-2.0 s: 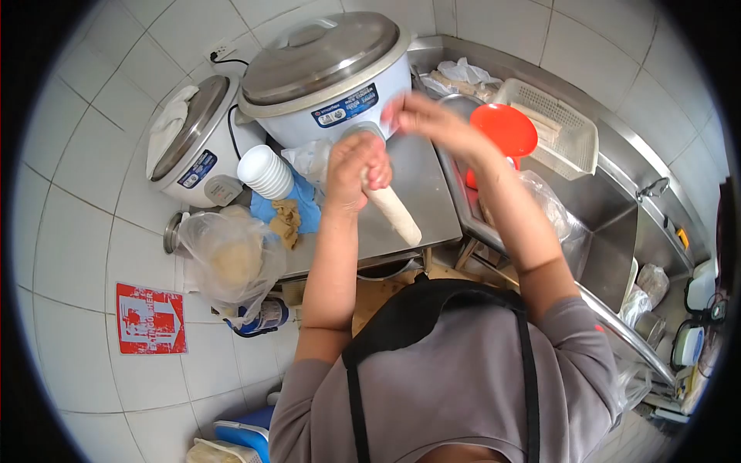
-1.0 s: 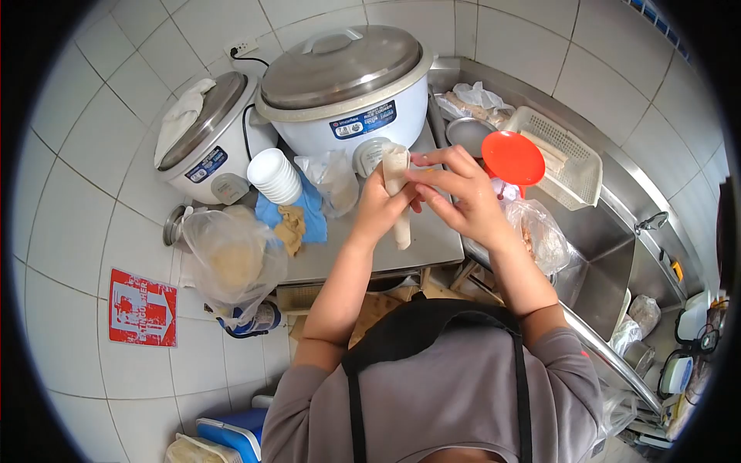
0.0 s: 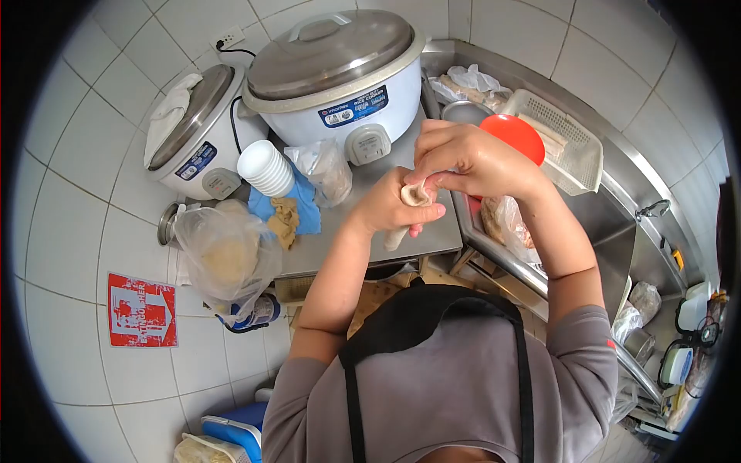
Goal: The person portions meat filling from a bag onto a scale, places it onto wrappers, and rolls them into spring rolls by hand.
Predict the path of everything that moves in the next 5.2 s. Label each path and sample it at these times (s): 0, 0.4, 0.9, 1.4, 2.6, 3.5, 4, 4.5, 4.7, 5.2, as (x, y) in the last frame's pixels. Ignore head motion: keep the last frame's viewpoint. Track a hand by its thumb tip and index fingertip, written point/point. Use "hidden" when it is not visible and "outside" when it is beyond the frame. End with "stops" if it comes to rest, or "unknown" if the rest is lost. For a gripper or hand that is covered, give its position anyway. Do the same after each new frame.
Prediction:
pale spring roll: (405, 214) (394, 220) (387, 217) (378, 203) (402, 206) (403, 210) (400, 216) stops
left hand: (439, 211)/(433, 208) (433, 197)/(426, 195) (426, 185)/(420, 179) (398, 161)/(393, 158) (395, 223)/(383, 199) (381, 222)/(374, 216) (374, 228)/(351, 210) (376, 233)/(352, 213) (375, 234)/(352, 213) (369, 233)/(355, 220)
right hand: (435, 187)/(415, 181) (426, 183)/(414, 185) (400, 171)/(399, 165) (375, 182)/(382, 169) (404, 179)/(416, 166) (388, 228)/(390, 210) (364, 231)/(368, 222) (376, 234)/(378, 224) (396, 224)/(401, 215) (443, 129)/(460, 130)

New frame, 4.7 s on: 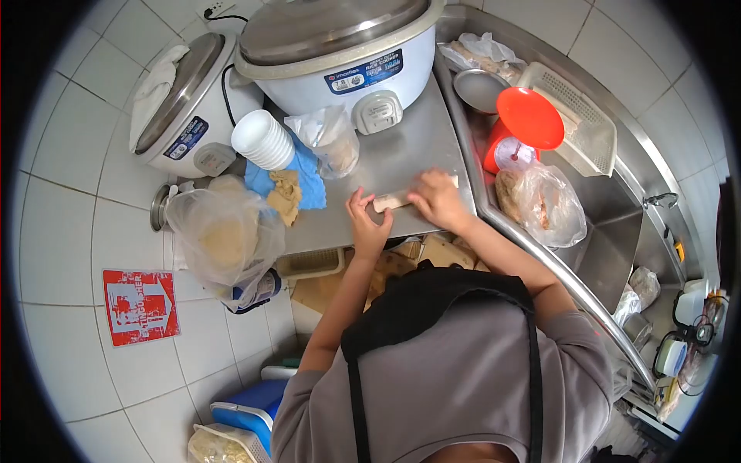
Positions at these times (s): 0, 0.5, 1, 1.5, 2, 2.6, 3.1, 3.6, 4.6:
pale spring roll: (416, 193) (416, 193) (418, 196) (416, 198) (414, 187) (406, 180) (408, 171) stops
left hand: (387, 210)/(361, 188) (380, 209)/(365, 195) (381, 211)/(366, 193) (382, 213)/(367, 193) (395, 209)/(392, 194) (389, 200)/(381, 181) (380, 190)/(355, 157) (379, 189)/(360, 158) (370, 175)/(368, 168)
right hand: (411, 200)/(415, 190) (458, 98)/(475, 100) (392, 206)/(391, 206) (399, 213)/(395, 198) (427, 178)/(425, 170) (419, 165)/(420, 156) (384, 201)/(377, 179) (382, 198)/(384, 180) (388, 189)/(380, 178)

